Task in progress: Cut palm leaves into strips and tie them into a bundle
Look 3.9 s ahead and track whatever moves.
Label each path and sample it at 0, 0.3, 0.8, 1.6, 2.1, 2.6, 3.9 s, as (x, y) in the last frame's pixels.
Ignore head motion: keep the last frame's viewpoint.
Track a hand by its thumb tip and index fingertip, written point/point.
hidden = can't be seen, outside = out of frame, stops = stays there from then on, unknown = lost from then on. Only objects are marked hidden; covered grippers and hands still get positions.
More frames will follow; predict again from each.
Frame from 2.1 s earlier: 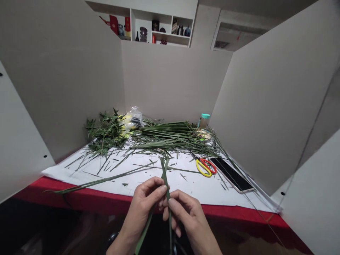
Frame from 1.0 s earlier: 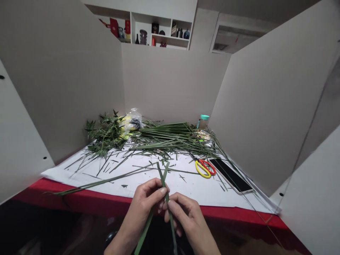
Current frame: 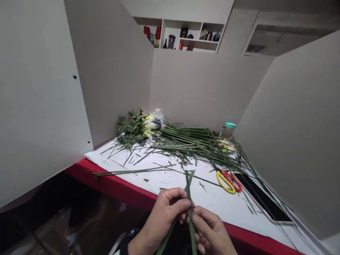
pair of narrow palm leaf strips: (188, 204) (169, 203) (119, 207) (140, 175) (151, 173) (157, 175) (186, 215)
long green palm leaf: (133, 171) (133, 171) (133, 171) (148, 160) (161, 169) (169, 169) (193, 208)
left hand: (195, 202)/(189, 207) (177, 189)/(179, 201) (128, 190)/(126, 187) (149, 166)/(149, 163) (157, 164)/(155, 166) (168, 166)/(167, 167) (190, 213)/(195, 230)
right hand: (190, 212)/(185, 223) (180, 203)/(182, 219) (151, 170)/(149, 176) (188, 180)/(189, 191) (203, 199)/(204, 211) (204, 196)/(203, 206) (190, 193)/(189, 209)

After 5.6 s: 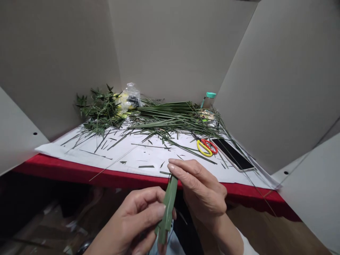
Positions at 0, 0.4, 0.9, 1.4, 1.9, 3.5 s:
pair of narrow palm leaf strips: (168, 209) (170, 176) (172, 172) (164, 187) (164, 195) (159, 202)
long green palm leaf: (169, 202) (171, 172) (174, 167) (165, 183) (165, 191) (162, 198)
left hand: (170, 198)/(173, 213) (169, 193)/(174, 194) (165, 193)/(166, 209) (169, 193)/(164, 201) (169, 198)/(163, 206) (161, 194)/(161, 202)
right hand: (177, 179)/(169, 168) (172, 161)/(167, 159) (172, 164)/(167, 168) (160, 185)/(166, 193) (161, 197)/(161, 193) (162, 191)/(163, 195)

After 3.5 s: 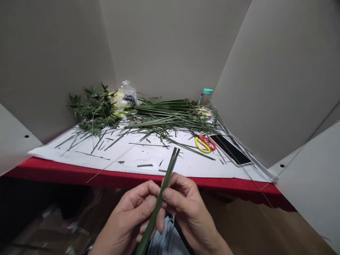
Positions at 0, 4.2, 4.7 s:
long green palm leaf: (161, 197) (166, 187) (165, 187)

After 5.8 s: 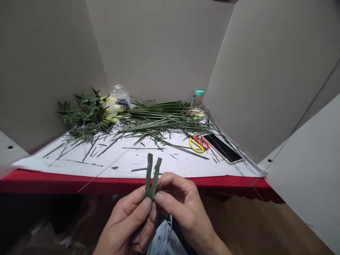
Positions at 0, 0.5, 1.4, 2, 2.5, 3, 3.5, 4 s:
pair of narrow palm leaf strips: (148, 188) (145, 188) (132, 190) (125, 190) (120, 186) (109, 165) (83, 171) (47, 206)
long green palm leaf: (153, 190) (152, 191) (149, 192) (147, 194) (147, 200) (144, 205) (146, 205) (145, 209)
left hand: (154, 194)/(165, 194) (151, 197)/(160, 188) (150, 193)/(148, 190) (149, 193)/(148, 186) (150, 185)/(148, 189) (142, 163)/(135, 168) (129, 168)/(118, 182) (121, 178)/(117, 184)
right hand: (153, 194)/(152, 196) (153, 195)/(149, 198) (162, 198)/(154, 203) (161, 198)/(156, 204) (146, 199)/(149, 189) (140, 218)/(142, 204) (154, 212)/(150, 225) (159, 234)/(156, 227)

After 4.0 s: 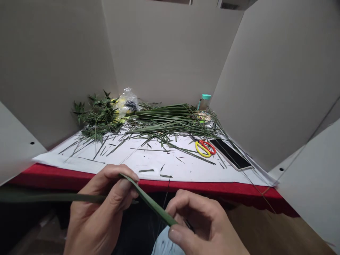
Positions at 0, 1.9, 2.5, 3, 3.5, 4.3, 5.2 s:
pair of narrow palm leaf strips: (74, 198) hidden (116, 193) hidden hidden (128, 187) (136, 188)
long green palm leaf: (157, 208) (158, 201) (158, 205) (159, 205) (161, 204) (163, 202) (170, 198)
right hand: (169, 235)/(166, 227) (162, 185)/(159, 197) (164, 189)/(164, 201) unknown

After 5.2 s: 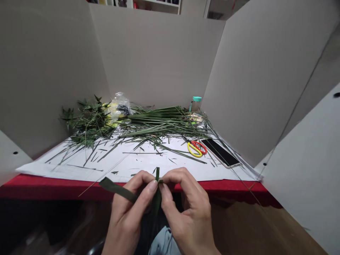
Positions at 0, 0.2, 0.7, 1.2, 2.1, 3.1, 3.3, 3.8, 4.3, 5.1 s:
pair of narrow palm leaf strips: (123, 192) (122, 187) (124, 189) (129, 186) (128, 185) (133, 191) (133, 192) (124, 184) (121, 178) (111, 207)
long green palm leaf: (157, 198) (156, 195) (159, 190) (161, 189) (157, 187) (157, 187) (160, 187) (150, 187) (141, 177) (149, 192)
left hand: (157, 182)/(157, 195) (158, 181)/(156, 196) (160, 182)/(161, 186) (159, 185)/(161, 190) (156, 185)/(160, 184) (161, 188)/(163, 194) (160, 188)/(163, 195) (153, 179)/(152, 187) (147, 172)/(145, 180) (147, 193)/(149, 193)
right hand: (165, 187)/(161, 191) (166, 187)/(160, 191) (166, 186)/(162, 189) (168, 185)/(164, 186) (163, 185)/(160, 187) (170, 184)/(167, 185) (172, 179)/(170, 181) (171, 191)/(165, 194) (206, 189)/(203, 196) (146, 206)/(157, 217)

